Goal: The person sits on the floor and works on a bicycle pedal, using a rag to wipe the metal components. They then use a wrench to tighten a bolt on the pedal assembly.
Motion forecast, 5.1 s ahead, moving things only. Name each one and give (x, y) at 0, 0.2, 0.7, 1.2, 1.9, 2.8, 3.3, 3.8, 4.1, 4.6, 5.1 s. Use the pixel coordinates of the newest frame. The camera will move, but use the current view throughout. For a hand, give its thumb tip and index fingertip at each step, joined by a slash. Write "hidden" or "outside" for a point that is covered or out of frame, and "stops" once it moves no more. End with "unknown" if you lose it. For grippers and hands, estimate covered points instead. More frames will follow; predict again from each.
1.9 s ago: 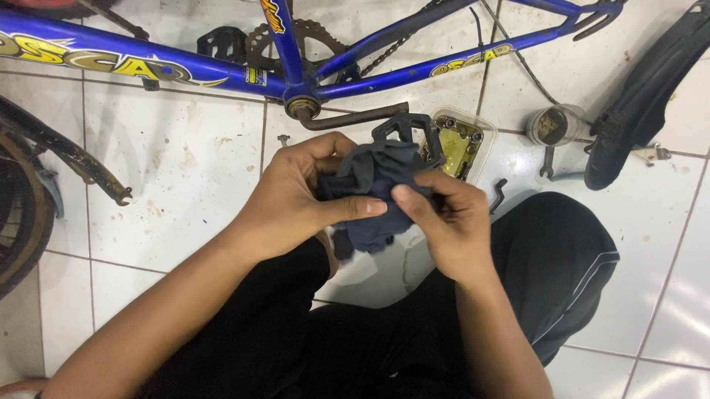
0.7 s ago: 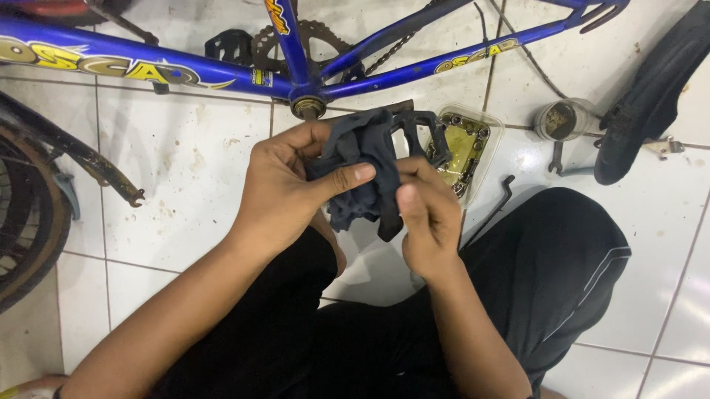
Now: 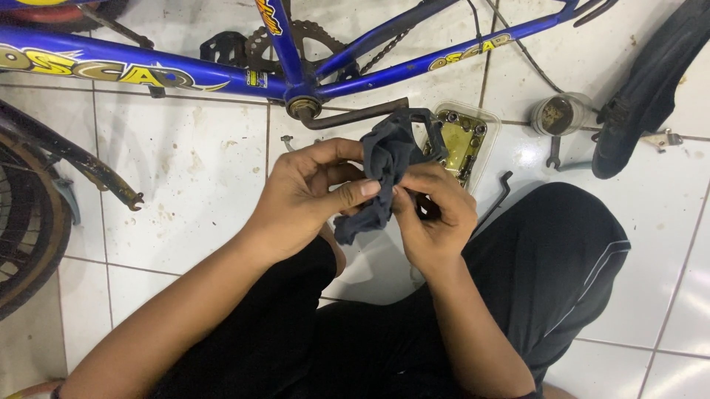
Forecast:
dark blue-gray rag: (379, 177) (377, 173) (390, 177) (366, 173) (368, 203) (366, 191) (366, 188) (371, 187) (400, 201) (410, 224) (395, 213)
left hand: (377, 187)/(379, 163) (373, 178)/(380, 163) (392, 185)/(394, 162) (299, 136)/(326, 138) (331, 146)/(348, 176) (381, 190)/(374, 155) (386, 183)/(381, 139) (397, 180)/(403, 137) (430, 210)/(430, 140) (422, 210)/(439, 134) (419, 207)/(433, 131)
right hand: (389, 181)/(390, 175) (388, 181)/(388, 177) (408, 181)/(407, 174) (454, 178)/(442, 162) (431, 185)/(413, 168) (398, 190)/(398, 180) (402, 187)/(400, 181) (422, 178)/(421, 174) (443, 191)/(447, 176) (492, 229)/(464, 191) (420, 219)/(427, 195)

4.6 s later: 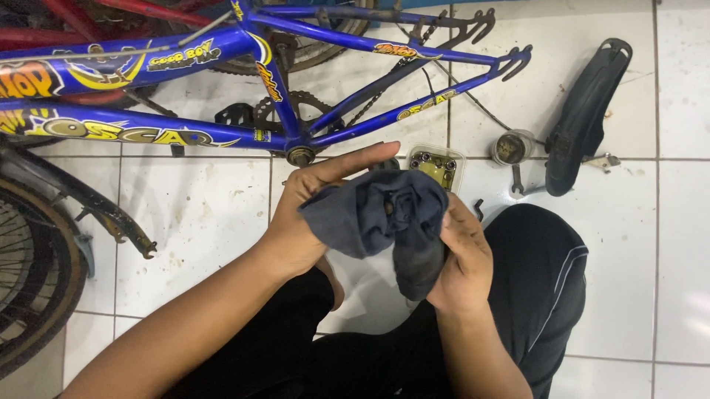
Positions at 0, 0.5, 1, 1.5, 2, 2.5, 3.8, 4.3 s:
dark blue-gray rag: (379, 217) (368, 212) (373, 220) (377, 215) (375, 215) (373, 218) (364, 208) (362, 209)
left hand: (383, 200)/(392, 150) (384, 203)/(387, 148) (397, 220)/(405, 184) (392, 224)/(400, 169) (385, 202)/(391, 153) (391, 222)/(395, 161) (374, 214)/(385, 171) (377, 212)/(378, 177)
right hand: (441, 217)/(418, 192) (390, 218)/(392, 199) (392, 212)/(399, 222) (403, 209)/(403, 214) (411, 207)/(397, 195) (396, 216)/(397, 224) (386, 202)/(385, 187) (386, 207)/(381, 184)

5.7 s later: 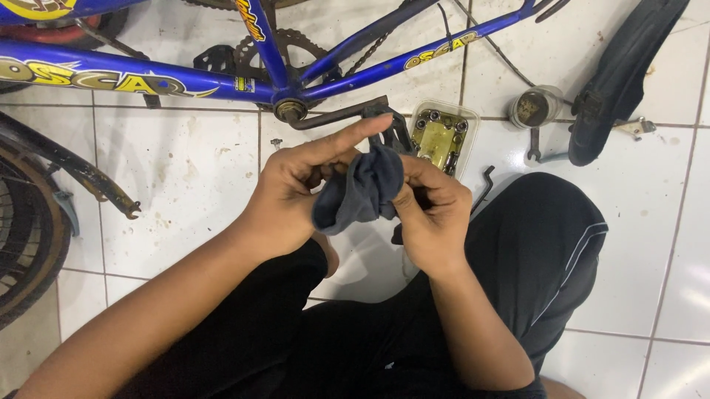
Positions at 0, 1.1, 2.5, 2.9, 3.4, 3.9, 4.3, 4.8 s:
dark blue-gray rag: (361, 190) (366, 192) (346, 183) (335, 181) (371, 187) (382, 188) (366, 203) (347, 219)
small metal nut: hidden hidden (406, 175) (395, 184) (395, 184) (394, 185) (393, 185) (374, 198)
left hand: (374, 195)/(384, 122) (368, 176)/(382, 125) (347, 180)/(382, 133) (358, 204)/(379, 153) (379, 222)/(388, 172) (384, 192)/(383, 175) (366, 165)/(361, 176) (345, 183)/(362, 174)
right hand: (389, 183)/(380, 167) (390, 184)/(383, 169) (414, 181)/(401, 189) (399, 171)/(387, 190) (423, 168)/(413, 177) (410, 166)/(390, 172) (403, 181)/(382, 184) (377, 190)/(360, 199)

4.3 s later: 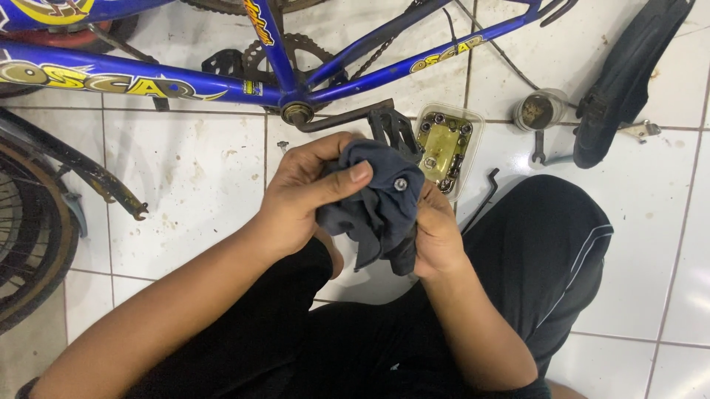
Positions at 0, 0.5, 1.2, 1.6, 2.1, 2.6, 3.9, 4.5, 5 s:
dark blue-gray rag: (374, 202) (355, 217) (375, 194) (380, 199) (368, 205) (379, 193) (381, 186) (390, 194) (376, 192)
small metal nut: (401, 184) (382, 196) hidden hidden hidden hidden hidden hidden hidden
left hand: (375, 163)/(370, 174) (353, 182)/(370, 173) (384, 164)/(384, 169) (378, 160)/(391, 170) (375, 183)/(378, 194) (364, 163)/(374, 180) (362, 172)/(383, 163) (365, 180)/(386, 170) (355, 173)/(372, 179)
right hand: (409, 180)/(389, 183) (386, 189)/(368, 197) (397, 172)/(387, 180) (410, 165)/(388, 173) (390, 177)/(386, 172) (406, 169)/(386, 180) (394, 173)/(384, 171) (411, 187)/(386, 195) (395, 186)/(385, 197)

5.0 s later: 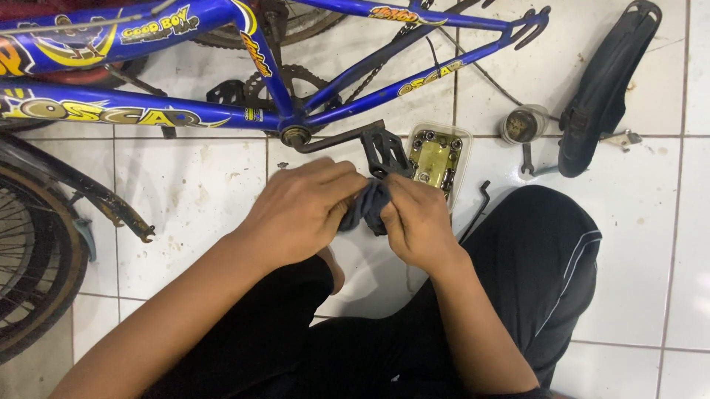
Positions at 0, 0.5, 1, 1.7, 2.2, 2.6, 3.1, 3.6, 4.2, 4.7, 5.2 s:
dark blue-gray rag: (368, 206) (373, 206) (372, 217) (369, 221) (365, 206) (367, 213) (358, 208) (364, 213) (372, 211) (373, 211) (366, 211)
left hand: (348, 189)/(364, 194) (359, 192)/(371, 195) (366, 209)/(375, 209) (363, 205)/(379, 207) (350, 190)/(374, 185) (350, 202)/(375, 196) (346, 193)/(374, 185) (349, 196)/(378, 184) (357, 201)/(388, 188) (360, 209)/(382, 207) (361, 203)/(377, 197)
right hand: (386, 200)/(378, 211) (391, 203)/(377, 214) (387, 205)/(377, 224) (389, 197)/(381, 209) (378, 194)/(380, 188) (400, 178)/(382, 183) (369, 210)/(375, 198) (382, 206)/(385, 204) (410, 189)/(394, 191) (405, 206)/(385, 194) (373, 208)/(380, 197)

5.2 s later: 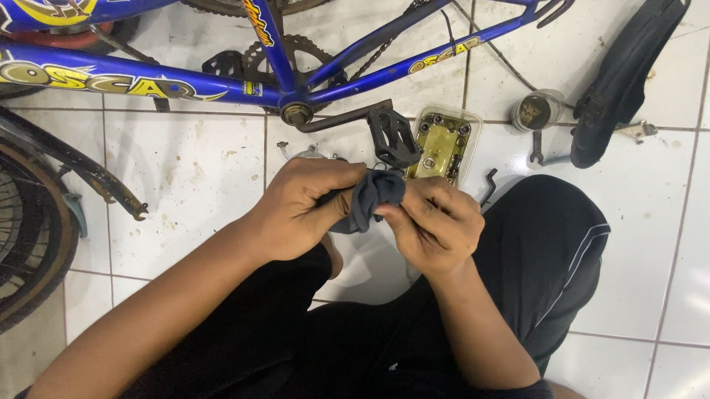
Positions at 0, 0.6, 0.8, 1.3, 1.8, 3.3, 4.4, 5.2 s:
dark blue-gray rag: (373, 198) (373, 200) (381, 200) (374, 199) (375, 187) (388, 194) (363, 196) (370, 188)
left hand: (368, 190)/(386, 184) (360, 191)/(384, 179) (363, 192)/(381, 187) (373, 205)/(381, 204) (360, 185)/(379, 178) (370, 179)/(366, 194) (355, 175)/(381, 171) (366, 193)/(381, 175)
right hand: (380, 196)/(389, 184) (387, 192)/(387, 195) (402, 175)/(386, 180) (392, 177)/(382, 169) (384, 179)/(384, 164) (393, 166)/(382, 158) (374, 186)/(383, 169) (372, 189)/(384, 183)

